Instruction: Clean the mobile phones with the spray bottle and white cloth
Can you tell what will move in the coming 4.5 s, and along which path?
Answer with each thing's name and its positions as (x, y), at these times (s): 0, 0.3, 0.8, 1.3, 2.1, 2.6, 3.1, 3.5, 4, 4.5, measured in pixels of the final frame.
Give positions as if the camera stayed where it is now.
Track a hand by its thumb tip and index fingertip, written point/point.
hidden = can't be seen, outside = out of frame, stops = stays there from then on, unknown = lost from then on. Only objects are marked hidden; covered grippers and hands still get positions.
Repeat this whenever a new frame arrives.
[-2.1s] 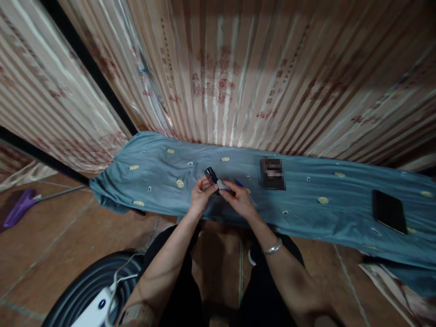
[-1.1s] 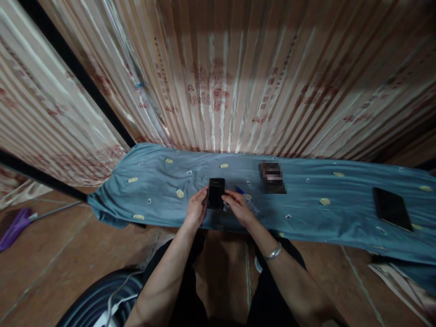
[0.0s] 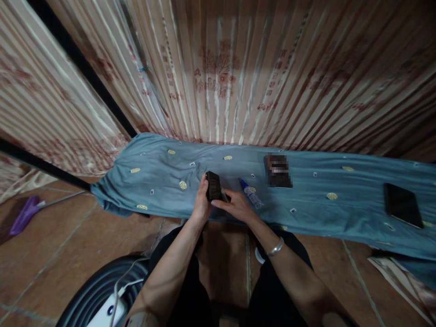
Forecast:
black flip phone: (214, 187) (214, 187) (216, 186) (219, 183) (237, 195) (233, 190) (233, 194) (227, 193) (232, 197) (230, 197)
small white cloth: (224, 196) (225, 196) (225, 195) (237, 188) (260, 187) (263, 175) (248, 172) (229, 178) (240, 175) (235, 180)
right hand: (212, 200)/(219, 202) (211, 200)/(222, 205) (224, 192)/(228, 199) (239, 179)/(240, 190) (261, 171)/(261, 186) (269, 171)/(268, 169) (248, 178)/(243, 167) (235, 192)/(223, 181) (243, 182)/(233, 172) (238, 186)/(227, 178)

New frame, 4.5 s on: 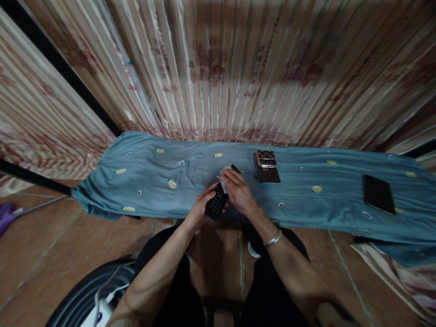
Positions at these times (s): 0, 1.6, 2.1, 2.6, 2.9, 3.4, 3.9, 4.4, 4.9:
black flip phone: (219, 195) (215, 188) (211, 182) (208, 177) (204, 176) (209, 174) (210, 172) (205, 177) (198, 172)
small white cloth: (224, 178) (226, 168) (210, 178) (197, 190) (198, 193) (208, 186) (205, 181) (209, 181) (200, 189)
left hand: (217, 192)/(219, 183) (211, 185)/(213, 177) unknown
right hand: (227, 184)/(216, 176) (226, 178)/(221, 165) (215, 190)/(204, 179) (203, 206)/(190, 195) (204, 206)/(192, 197) (210, 195)/(202, 183) (210, 193)/(200, 181) (214, 188)/(206, 178) (205, 199)/(194, 188)

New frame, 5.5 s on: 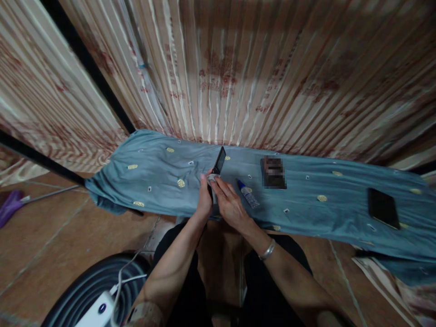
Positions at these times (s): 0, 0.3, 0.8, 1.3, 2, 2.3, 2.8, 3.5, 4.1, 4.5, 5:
black flip phone: (217, 169) (224, 176) (226, 187) (229, 185) (218, 178) (212, 175) (202, 172) (222, 180) (216, 177) (210, 176) (205, 175)
small white cloth: (212, 178) (220, 172) (234, 161) (241, 165) (226, 170) (218, 175) (206, 197) (224, 183) (205, 197) (203, 197) (215, 196)
left hand: (202, 173)/(215, 171) (219, 180)/(221, 175) (227, 189)/(226, 179) (228, 190)/(228, 181) (213, 182)/(215, 172) (206, 179)/(208, 171) (195, 175)/(198, 166) (214, 179)/(220, 175) (208, 183)/(211, 177) (204, 182)/(207, 177) (198, 177)/(203, 172)
right hand: (218, 195)/(207, 181) (225, 186)/(217, 172) (234, 175)/(229, 161) (242, 166)/(239, 157) (226, 169)/(227, 176) (220, 176)/(222, 185) (209, 195)/(208, 203) (229, 184)/(221, 175) (209, 198)/(198, 188) (207, 200)/(198, 191) (218, 197)/(209, 189)

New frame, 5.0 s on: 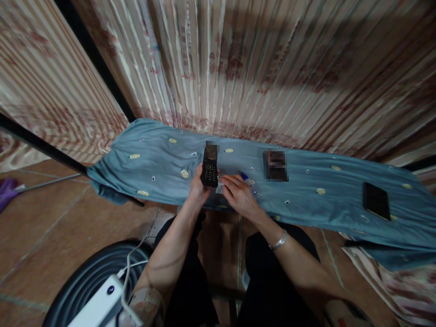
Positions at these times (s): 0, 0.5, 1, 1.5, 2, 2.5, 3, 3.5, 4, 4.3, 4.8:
black flip phone: (210, 165) (219, 165) (229, 171) (225, 169) (228, 170) (231, 177) (235, 179) (233, 175) (228, 172) (227, 167) (227, 165)
small white cloth: (220, 185) (215, 183) (227, 174) (229, 178) (230, 174) (231, 169) (242, 159) (245, 160) (228, 169) (220, 176) (220, 179)
left hand: (203, 166)/(207, 162) (211, 168)/(214, 164) (224, 173)/(227, 167) (222, 171)/(223, 165) (225, 173)/(226, 166) (229, 176)/(231, 168) (234, 178)/(234, 172) (228, 175)/(229, 168) (222, 171)/(227, 166) (215, 168)/(223, 165) (217, 170)/(222, 165)
right hand: (223, 186)/(215, 179) (220, 185)/(210, 177) (232, 174)/(224, 168) (233, 177)/(226, 173) (235, 173)/(228, 168) (236, 170)/(228, 162) (248, 160)/(242, 151) (250, 162)/(244, 153) (233, 172)/(224, 163) (224, 178)/(215, 169) (225, 180)/(216, 170)

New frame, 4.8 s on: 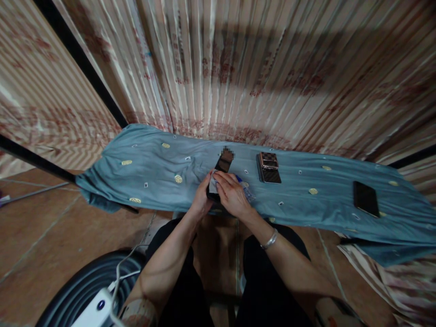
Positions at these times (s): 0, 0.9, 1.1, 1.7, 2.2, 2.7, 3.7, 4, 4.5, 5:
black flip phone: (221, 169) (221, 173) (219, 173) (220, 172) (222, 173) (219, 172) (201, 173) (193, 180) (196, 181) (217, 192)
small white cloth: (213, 183) (216, 182) (219, 182) (219, 182) (217, 180) (213, 183) (191, 196) (193, 201) (194, 198) (216, 169)
left hand: (211, 174)/(215, 169) (216, 176)/(218, 170) (212, 173)/(216, 169) (214, 174)/(217, 169) (211, 172)/(222, 169) (208, 173)/(217, 171) (187, 172)/(200, 176) (186, 181)/(196, 183) (189, 188)/(191, 182) (213, 189)/(214, 182)
right hand: (218, 184)/(209, 174) (221, 181)/(212, 173) (223, 181)/(215, 176) (223, 181)/(215, 176) (222, 182)/(214, 171) (219, 184)/(208, 173) (196, 198)/(184, 189) (197, 206)/(186, 199) (199, 202)/(189, 191) (218, 174)/(214, 161)

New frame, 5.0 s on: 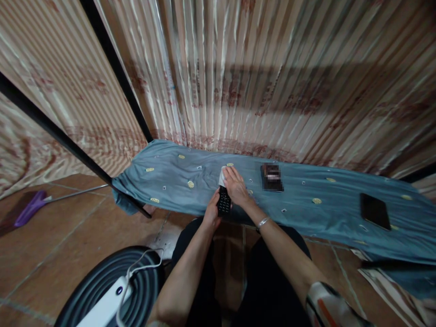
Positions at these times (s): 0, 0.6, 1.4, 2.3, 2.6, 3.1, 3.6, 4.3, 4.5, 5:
black flip phone: (224, 195) (227, 190) (217, 181) (221, 180) (217, 181) (223, 183) (214, 184) (216, 185) (222, 186) (221, 185)
small white cloth: (223, 176) (234, 172) (220, 190) (216, 188) (210, 199) (216, 192) (210, 200) (230, 191) stops
left hand: (221, 193)/(222, 187) (220, 192)/(222, 186) (212, 185)/(213, 180) (205, 185)/(217, 182) (200, 186)/(213, 182) (207, 185)/(221, 181) (198, 184)/(214, 184) (205, 184)/(217, 182) (210, 185)/(220, 184) (213, 186)/(217, 182)
right hand: (225, 180)/(222, 169) (235, 168)/(231, 173) (219, 196)/(221, 185) (219, 196)/(214, 183) (215, 207)/(205, 196) (221, 196)/(212, 190) (216, 204)/(208, 199) (232, 188)/(229, 185) stops

